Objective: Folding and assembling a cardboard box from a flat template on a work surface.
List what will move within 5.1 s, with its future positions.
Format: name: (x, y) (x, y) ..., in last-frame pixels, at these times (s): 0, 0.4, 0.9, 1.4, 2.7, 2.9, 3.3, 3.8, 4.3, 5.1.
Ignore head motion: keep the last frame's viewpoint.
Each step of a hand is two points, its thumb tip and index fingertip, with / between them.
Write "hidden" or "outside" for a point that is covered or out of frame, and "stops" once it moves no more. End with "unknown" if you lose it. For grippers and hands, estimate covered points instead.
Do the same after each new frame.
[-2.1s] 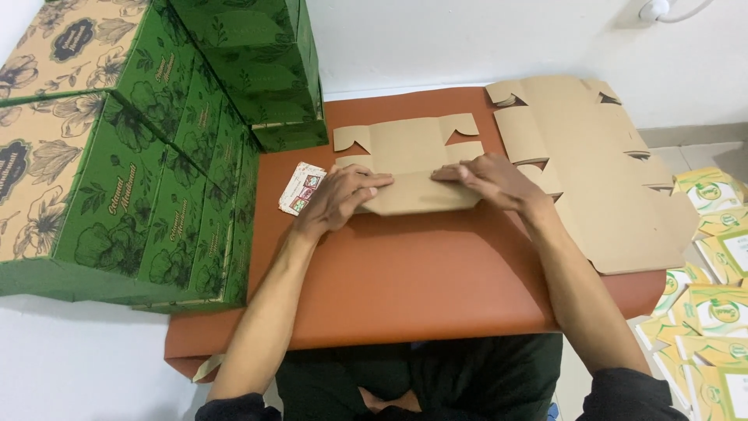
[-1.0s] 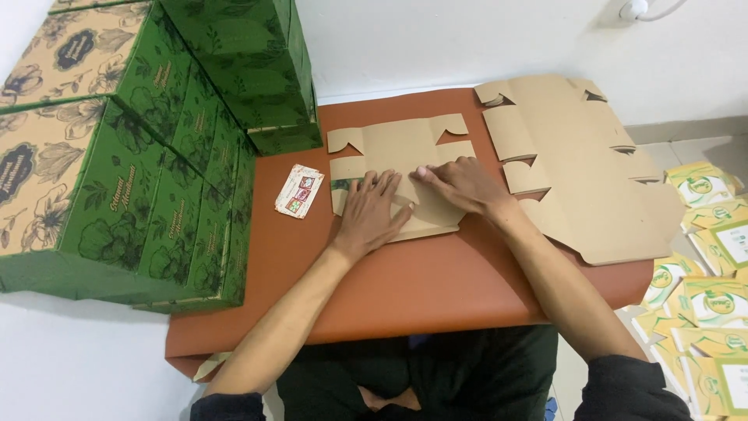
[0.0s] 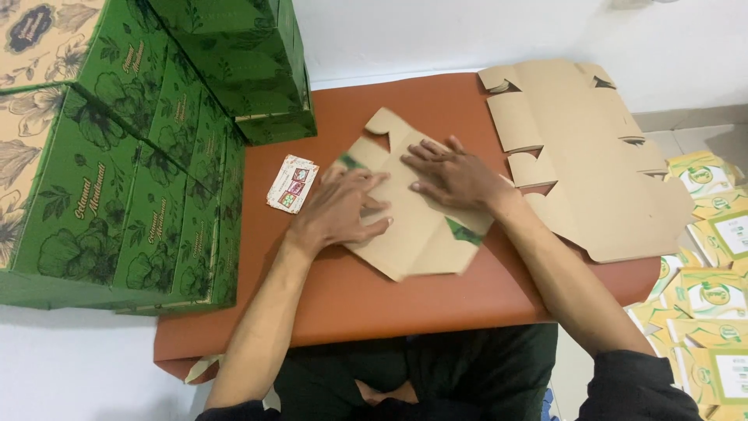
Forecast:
brown and green cardboard box template: (411, 199) (413, 187) (406, 210) (418, 236) (410, 182) (410, 175) (409, 168) (410, 166) (405, 162) (405, 161)
left hand: (389, 223)/(386, 210) (403, 211)/(386, 180) (399, 224)/(387, 178) (390, 244)/(414, 215) (403, 235)/(402, 188) (402, 238)/(406, 189) (398, 227)/(406, 181) (399, 224)/(404, 179) (399, 225)/(404, 171) (409, 239)/(423, 233)
right hand: (408, 184)/(403, 158) (437, 173)/(436, 153) (442, 202)/(448, 196) (415, 217)/(405, 172) (430, 157)/(420, 131) (428, 169)/(421, 132) (450, 155)/(450, 145) (481, 174)/(495, 175) (444, 199)/(433, 194) (463, 223)/(461, 209)

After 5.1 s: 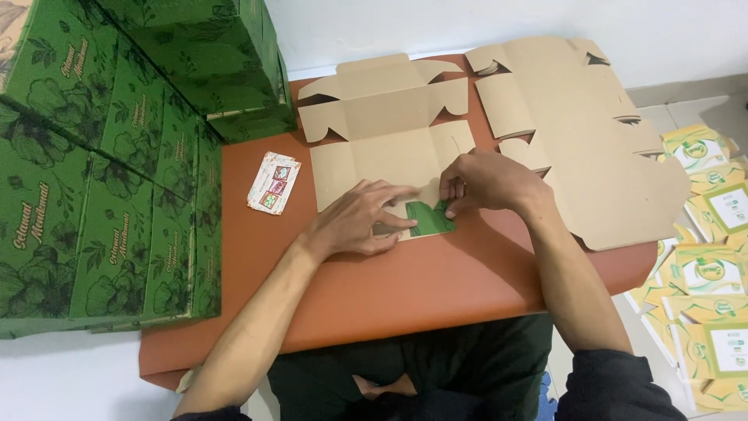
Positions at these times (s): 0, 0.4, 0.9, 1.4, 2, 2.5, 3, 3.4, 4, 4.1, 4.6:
left hand: (399, 235)/(414, 228) (399, 236)/(412, 233) (397, 238)/(412, 232) (362, 189)/(351, 206) (362, 185)/(370, 183) (370, 231)/(379, 204) (362, 221)/(366, 194) (363, 218)/(362, 188) (373, 236)/(372, 197) (372, 238)/(374, 198) (371, 179)/(376, 215)
right hand: (455, 216)/(452, 200) (455, 218)/(453, 200) (451, 222)/(443, 212) (454, 227)/(435, 219) (414, 224)/(422, 216) (412, 223)/(419, 212) (412, 224)/(419, 212) (411, 225)/(420, 211) (412, 250)/(421, 215) (412, 249)/(421, 215) (409, 232)/(414, 204)

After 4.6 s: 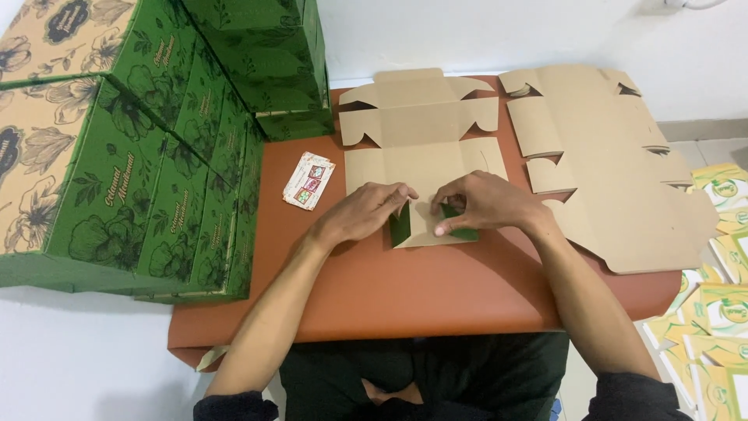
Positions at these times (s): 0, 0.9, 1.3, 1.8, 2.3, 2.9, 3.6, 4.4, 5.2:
left hand: (405, 181)/(404, 217) (403, 266)/(409, 210) (406, 236)/(403, 216) (398, 183)/(396, 170) (410, 188)/(417, 153) (417, 198)/(415, 162) (423, 209)/(411, 215) (421, 208)/(424, 191) (420, 206)/(426, 178)
right hand: (434, 235)/(440, 210) (463, 245)/(443, 193) (452, 234)/(444, 211) (438, 190)/(449, 179) (419, 175)/(419, 141) (412, 187)/(418, 147) (453, 182)/(457, 188) (474, 144)/(477, 140) (461, 143)/(473, 128)

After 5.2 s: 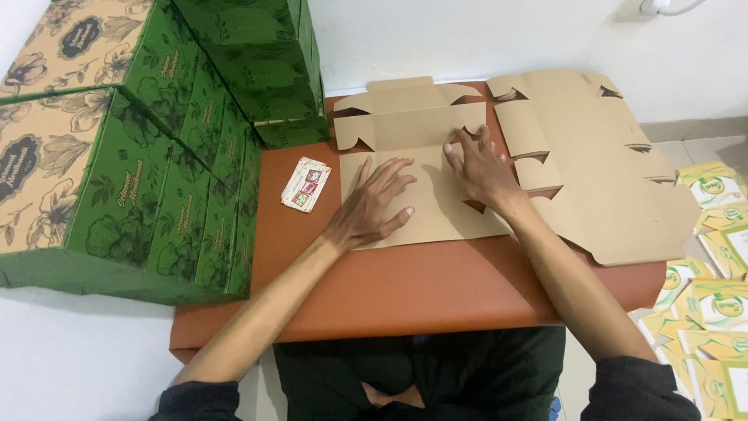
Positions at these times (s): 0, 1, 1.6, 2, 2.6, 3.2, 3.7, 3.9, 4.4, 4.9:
left hand: (411, 209)/(416, 182) (401, 213)/(412, 185) (401, 213)/(413, 189) (401, 221)/(414, 200) (401, 226)/(416, 200) (407, 226)/(422, 198) (408, 226)/(422, 198) (407, 222)/(422, 196) (373, 164)/(366, 152) (383, 184)/(389, 162)
right hand: (449, 147)/(460, 133) (447, 149)/(465, 149) (472, 131)/(470, 125) (456, 145)/(458, 144) (452, 143)/(447, 139) (447, 198)/(441, 165) (453, 209)/(441, 172) (438, 209)/(439, 175) (422, 205)/(423, 169) (421, 206)/(419, 171)

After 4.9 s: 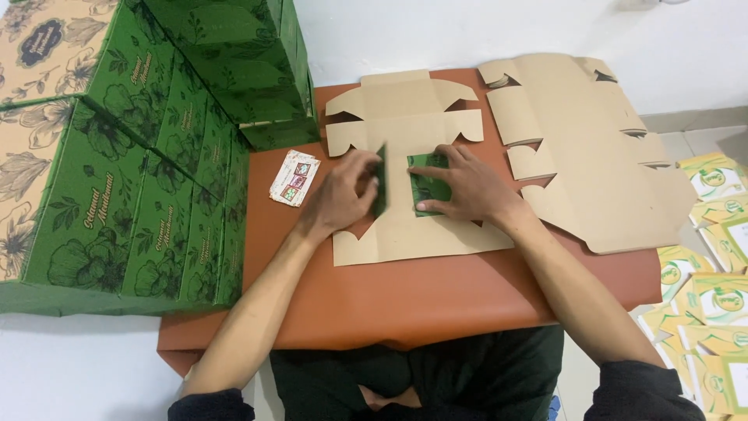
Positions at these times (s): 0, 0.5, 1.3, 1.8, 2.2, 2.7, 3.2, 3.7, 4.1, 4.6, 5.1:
brown and green cardboard box template: (406, 168) (407, 168) (405, 168) (407, 169) (412, 169) (417, 176) (430, 161) (433, 165) (462, 145) stops
left hand: (375, 185)/(381, 162) (394, 202)/(397, 174) (405, 224)/(397, 170) (385, 186)/(366, 130) (353, 203)/(363, 135) (356, 202)/(370, 154) (371, 182)/(372, 141) (383, 206)/(389, 176) (351, 203)/(395, 188) (393, 189)/(399, 181) (399, 184)/(401, 169)
right hand: (415, 207)/(413, 171) (407, 203)/(410, 163) (404, 203)/(404, 163) (459, 136)/(459, 100) (480, 115)/(484, 101) (500, 116)/(470, 107) (508, 116)/(521, 98) (463, 177)/(456, 178) (439, 169)/(443, 169) (423, 174)/(434, 182) (419, 187)/(417, 178)

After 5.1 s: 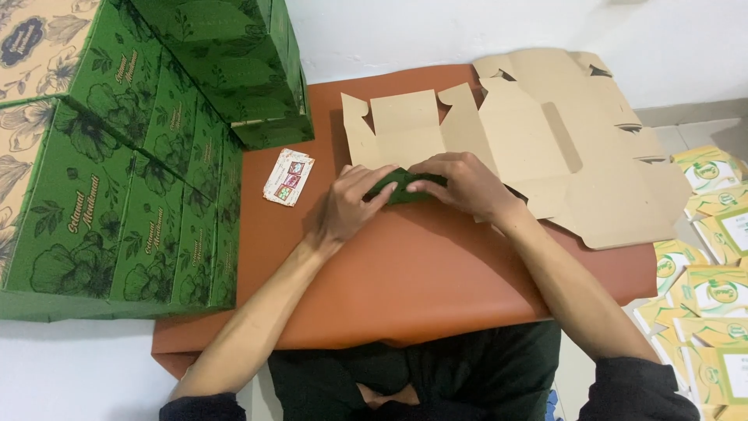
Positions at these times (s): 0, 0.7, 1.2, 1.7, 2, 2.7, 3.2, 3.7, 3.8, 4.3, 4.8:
brown and green cardboard box template: (453, 143) (456, 141) (455, 140) (455, 142) (455, 142) (454, 145) (438, 136) (433, 136) (433, 136) (431, 134) (424, 134)
left hand: (395, 182)/(397, 167) (404, 184)/(395, 179) (403, 182)/(392, 180) (408, 183)/(396, 177) (404, 182)/(399, 179) (401, 179)/(396, 174) (401, 180)/(399, 176) (402, 179)/(399, 177) (403, 178)/(398, 177) (400, 178)/(396, 177) (415, 191)/(408, 184)
right hand: (415, 184)/(413, 175) (423, 183)/(420, 175) (426, 184)/(421, 176) (429, 186)/(422, 178) (433, 182)/(428, 175) (485, 179)/(477, 172) (439, 178)/(438, 171) (427, 186)/(433, 175) (429, 183)/(427, 167) (434, 178)/(428, 175) (419, 177)/(435, 185)

